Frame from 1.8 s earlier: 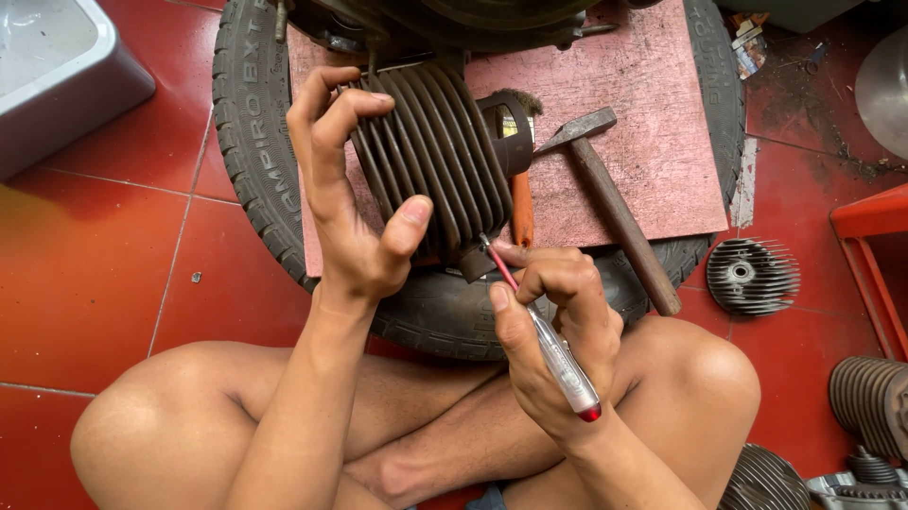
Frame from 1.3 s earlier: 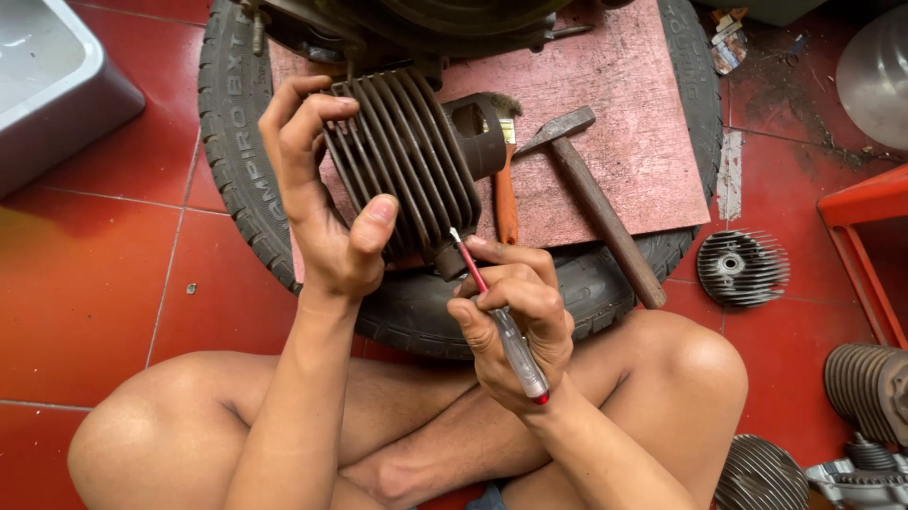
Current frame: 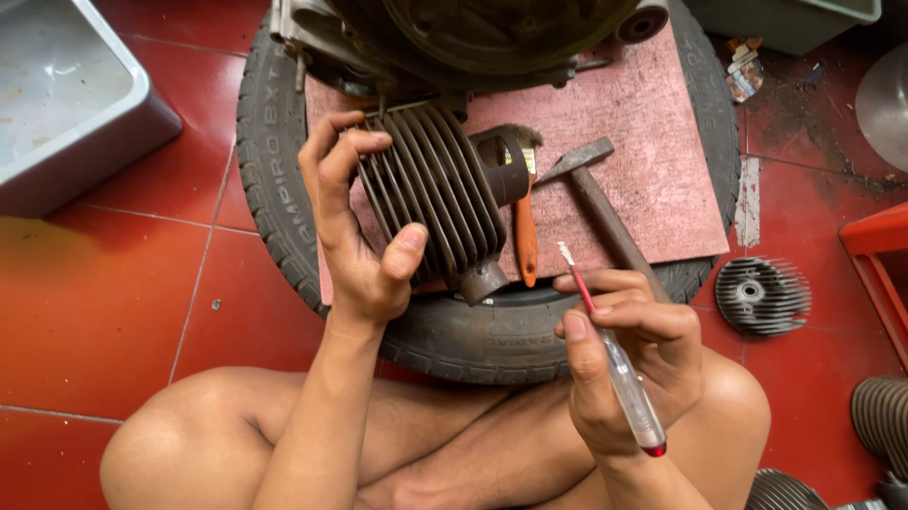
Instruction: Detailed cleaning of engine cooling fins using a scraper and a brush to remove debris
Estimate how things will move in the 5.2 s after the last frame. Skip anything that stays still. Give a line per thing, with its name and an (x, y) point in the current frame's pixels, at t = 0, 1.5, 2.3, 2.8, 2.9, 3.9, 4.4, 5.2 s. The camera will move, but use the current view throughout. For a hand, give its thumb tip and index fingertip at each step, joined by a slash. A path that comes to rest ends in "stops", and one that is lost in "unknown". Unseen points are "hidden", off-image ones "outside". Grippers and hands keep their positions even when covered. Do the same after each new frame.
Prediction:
red screwdriver with clear handle: (613, 351) (542, 360) (521, 363) (523, 361) (521, 364) (529, 365) (519, 368) (510, 344)
right hand: (572, 322)/(609, 315) (508, 349)/(538, 340) (490, 352)/(524, 346) (493, 347)/(516, 347) (489, 346)/(508, 351) (493, 350)/(520, 354) (486, 350)/(503, 353) (478, 328)/(496, 327)

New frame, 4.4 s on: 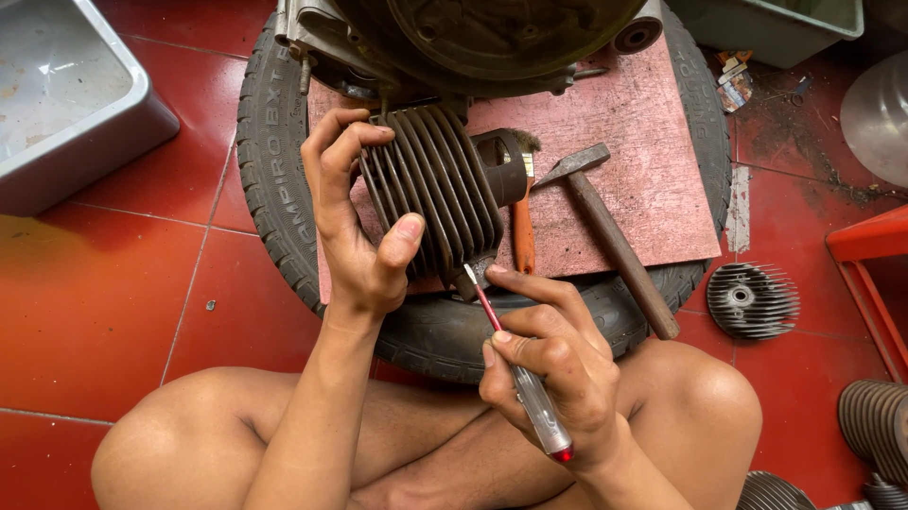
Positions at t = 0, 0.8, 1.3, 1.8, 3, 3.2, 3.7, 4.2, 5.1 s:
red screwdriver with clear handle: (516, 364) (507, 340) (513, 369) (501, 366) (497, 370) (508, 368) (513, 363) (532, 357) (537, 347)
right hand: (483, 347)/(501, 349) (475, 325)/(493, 324) (480, 346)/(499, 348) (470, 344)/(492, 349) (460, 362)/(466, 353) (470, 353)/(475, 350) (469, 355)/(477, 343) (498, 338)/(525, 323) (499, 326)/(526, 329)

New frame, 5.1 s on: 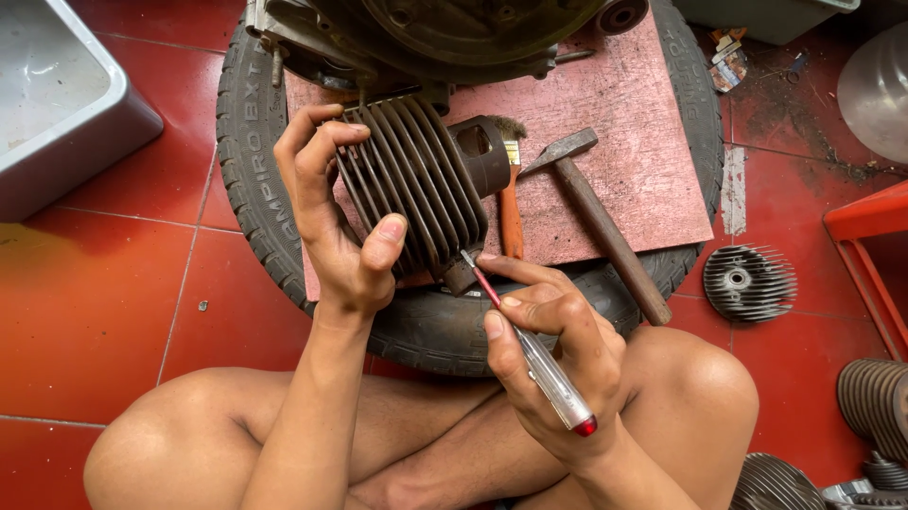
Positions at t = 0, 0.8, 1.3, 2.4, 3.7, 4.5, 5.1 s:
red screwdriver with clear handle: (526, 343) (506, 333) (541, 350) (524, 348) (550, 347) (543, 343) (529, 335)
left hand: (401, 225)/(362, 132) (400, 229)/(361, 132) (405, 232)/(365, 134) (397, 226)/(365, 130) (403, 234)/(363, 134) (402, 235)/(365, 136) (419, 242)/(380, 149)
right hand: (487, 322)/(514, 324) (472, 335)/(472, 320) (506, 329)/(539, 322) (489, 322)/(514, 325) (505, 330)/(528, 311) (501, 322)/(530, 325) (487, 309)/(511, 304)

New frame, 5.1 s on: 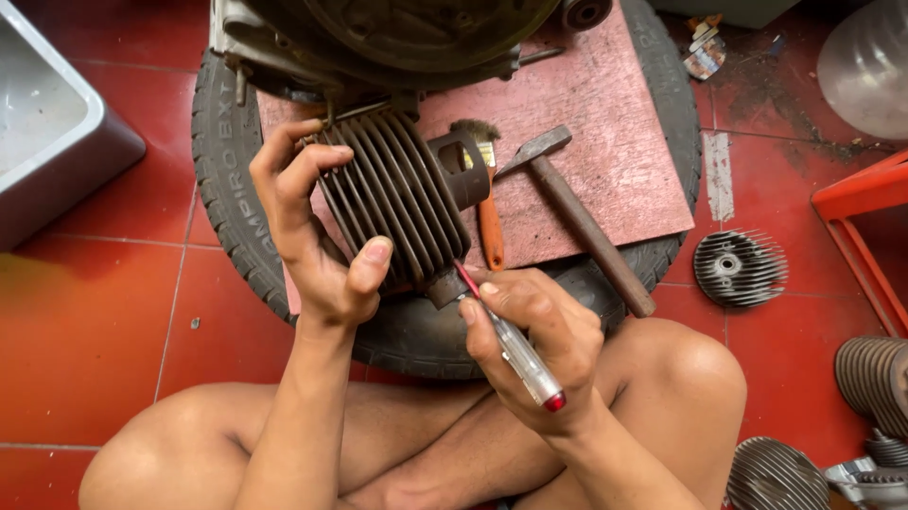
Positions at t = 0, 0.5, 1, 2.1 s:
red screwdriver with clear handle: (505, 333) (507, 339) (526, 335) (509, 335)
left hand: (389, 247)/(346, 157) (374, 245)/(333, 153) stops
right hand: (464, 310)/(485, 303) (473, 322)/(485, 308) (488, 326)/(522, 314) (472, 315)/(498, 315)

